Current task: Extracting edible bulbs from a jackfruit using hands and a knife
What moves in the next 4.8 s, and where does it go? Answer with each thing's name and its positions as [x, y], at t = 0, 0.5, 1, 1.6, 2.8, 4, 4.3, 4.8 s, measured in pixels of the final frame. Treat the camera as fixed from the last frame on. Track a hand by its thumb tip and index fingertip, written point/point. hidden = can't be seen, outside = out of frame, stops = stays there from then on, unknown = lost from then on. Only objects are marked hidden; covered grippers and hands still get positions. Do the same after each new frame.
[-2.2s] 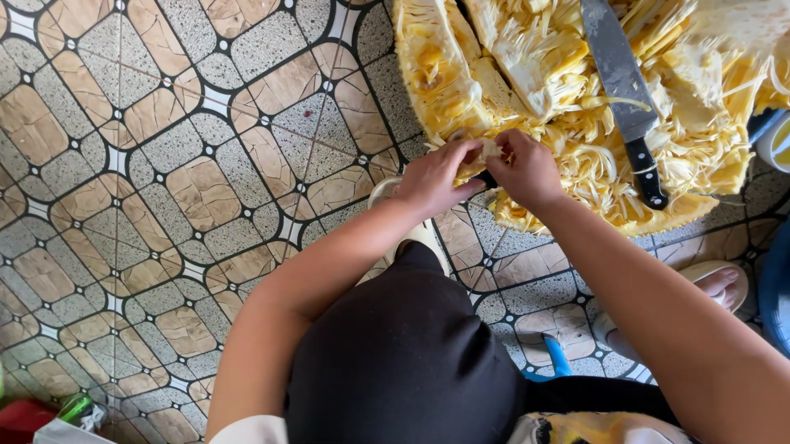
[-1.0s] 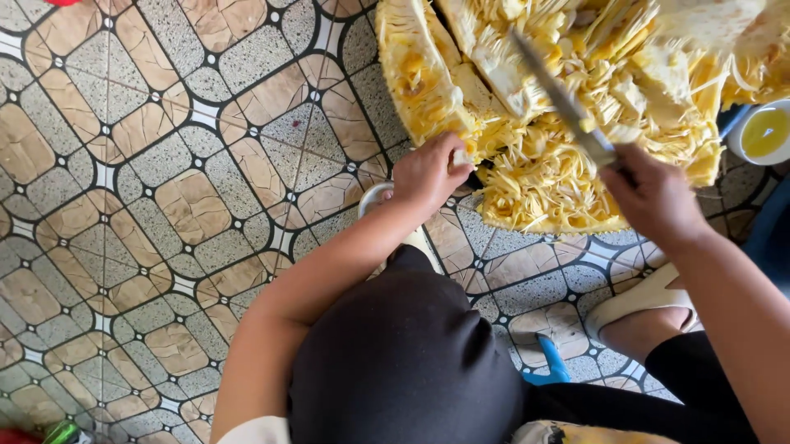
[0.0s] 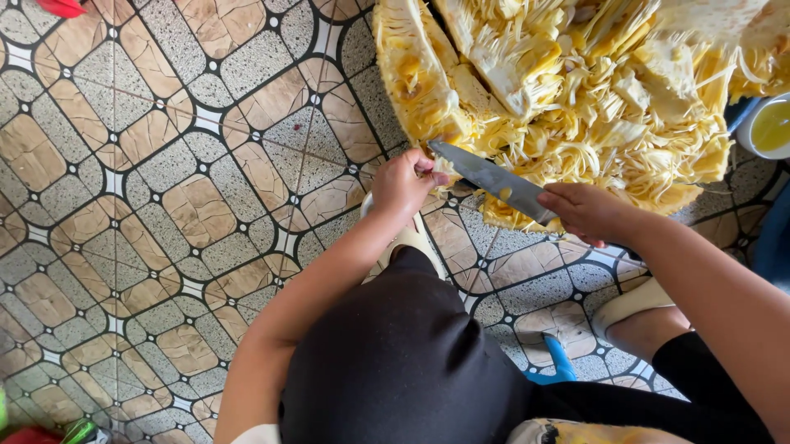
large black-handled knife: [513, 191] [501, 185] [494, 182] [481, 185] [631, 66] stops
right hand: [544, 201]/[555, 217] [530, 194]/[540, 210] [518, 197]/[528, 210] [501, 208]/[510, 215] [453, 183]/[442, 183] [479, 172]/[474, 152] [464, 177]/[466, 157] [466, 190]/[477, 156]

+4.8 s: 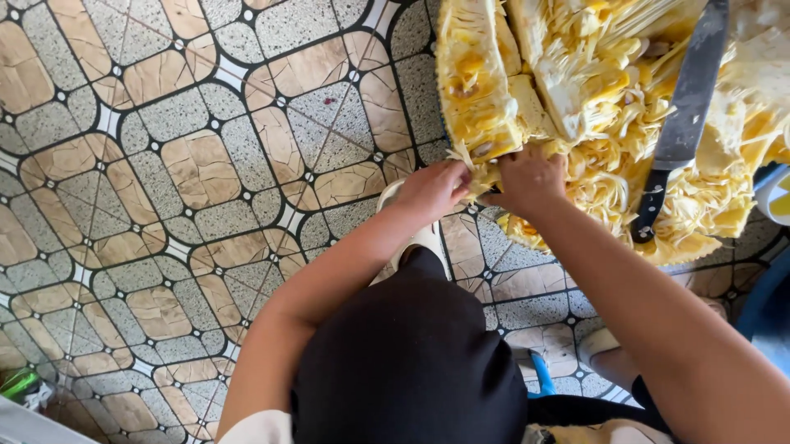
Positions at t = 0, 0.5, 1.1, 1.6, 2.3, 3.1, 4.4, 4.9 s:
yellow jackfruit bulb: hidden hidden [537, 188] [743, 175] outside [756, 303] [716, 309] [671, 230]
pale jackfruit fiber strip: hidden hidden hidden hidden hidden [724, 139] [672, 154] [672, 154]
left hand: [466, 194]/[463, 185] [479, 185]/[483, 183] [469, 183]/[472, 183] [556, 197]/[555, 156] outside outside/[777, 269] [729, 252]/[782, 298] [676, 189]/[687, 196]
right hand: [488, 200]/[504, 168] [500, 190]/[509, 175] [529, 195]/[539, 174] [777, 164]/[754, 150] outside outside outside [723, 272]/[723, 242]

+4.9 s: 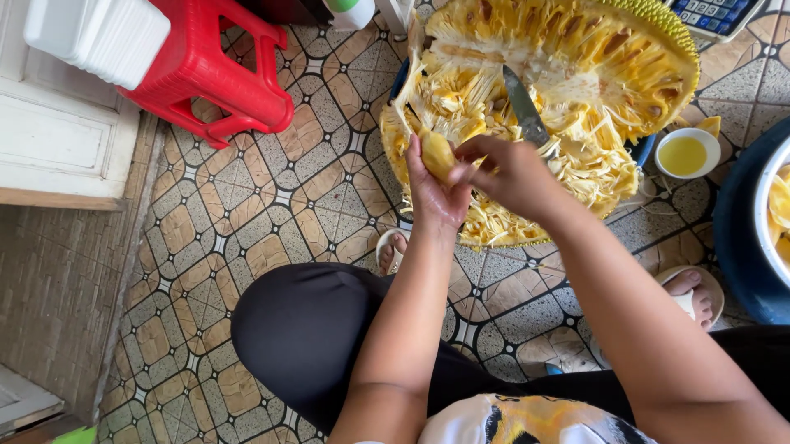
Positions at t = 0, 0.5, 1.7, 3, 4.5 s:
yellow jackfruit bulb: [438, 157] [410, 147] hidden hidden hidden
left hand: [412, 134]/[438, 140] [375, 133]/[409, 129] unknown
right hand: [464, 165]/[460, 152] [506, 193]/[488, 152] [657, 165]/[668, 149] [452, 199]/[440, 172] [423, 197]/[420, 187]

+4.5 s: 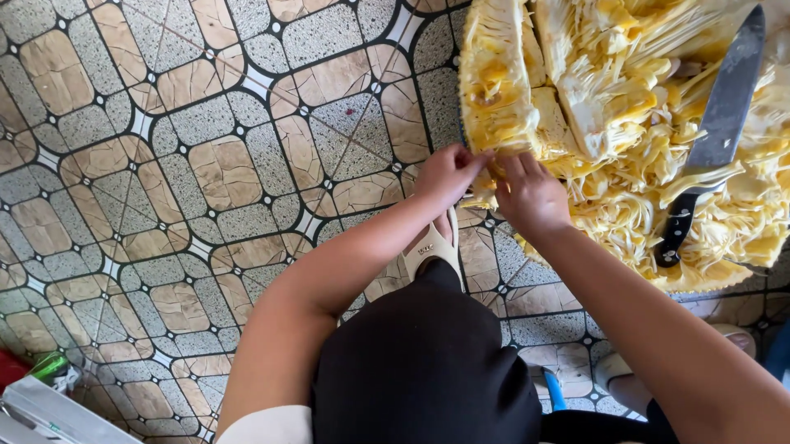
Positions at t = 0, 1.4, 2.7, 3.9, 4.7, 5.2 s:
left hand: [492, 156]/[474, 168] [478, 151]/[471, 163] [494, 164]/[482, 171] [478, 147]/[474, 160] [471, 155]/[463, 144] [471, 157]/[462, 147]
right hand: [495, 180]/[499, 165] [504, 176]/[509, 163] [501, 176]/[493, 168] [509, 194]/[501, 172] [510, 154]/[533, 140] [528, 173]/[534, 165]

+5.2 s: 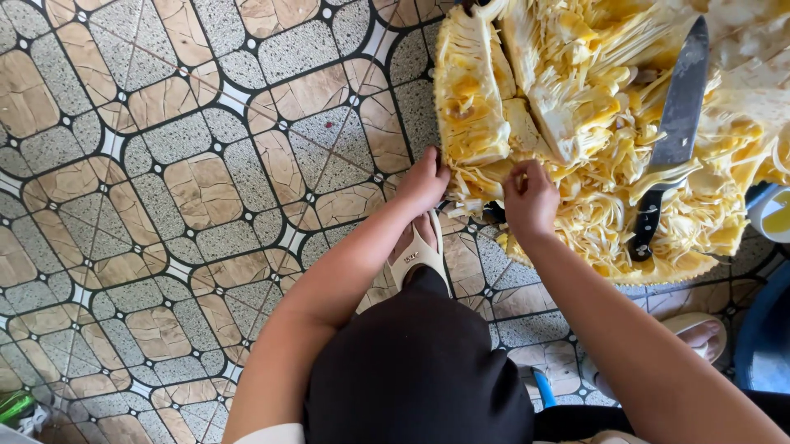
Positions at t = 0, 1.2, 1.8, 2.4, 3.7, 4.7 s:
yellow jackfruit bulb: hidden hidden hidden hidden [550, 184] [615, 197]
left hand: [451, 164]/[442, 154] [453, 163]/[441, 160] [446, 166]/[439, 159] [449, 168]/[441, 161] [451, 148]/[439, 140] [608, 172]/[610, 188]
right hand: [506, 177]/[511, 169] [482, 182]/[479, 179] [485, 202]/[486, 200] [475, 174]/[492, 177] [548, 184]/[544, 176] [629, 235]/[626, 244]

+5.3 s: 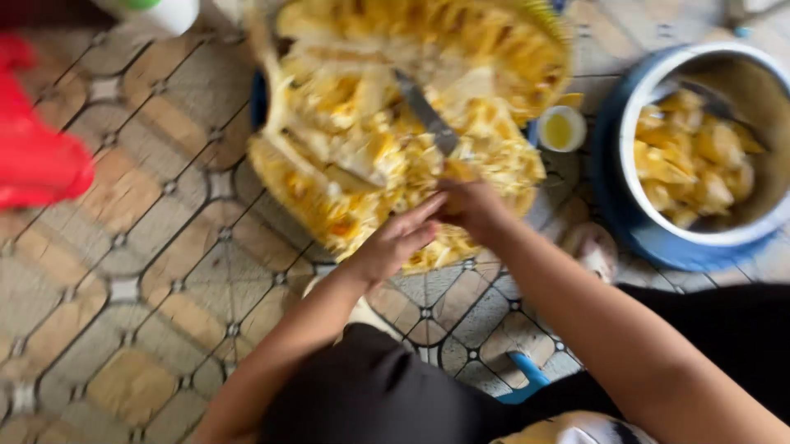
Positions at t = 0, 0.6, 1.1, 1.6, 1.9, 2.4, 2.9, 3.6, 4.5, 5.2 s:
left hand: [427, 221]/[435, 197] [350, 209]/[342, 187] [301, 200]/[300, 193] [301, 208]/[300, 199] [335, 227]/[332, 209] [325, 223]/[325, 206] [312, 210]/[312, 206] [319, 232]/[309, 205] [314, 222]/[299, 213] [312, 217]/[305, 204]
right hand: [448, 196]/[455, 174] [500, 149]/[492, 147] [350, 216]/[349, 198] [347, 229]/[342, 207] [355, 230]/[341, 214] [336, 224]/[340, 214] [336, 225]/[343, 212] [340, 230]/[351, 220] [339, 232]/[332, 213] [359, 223]/[362, 206]

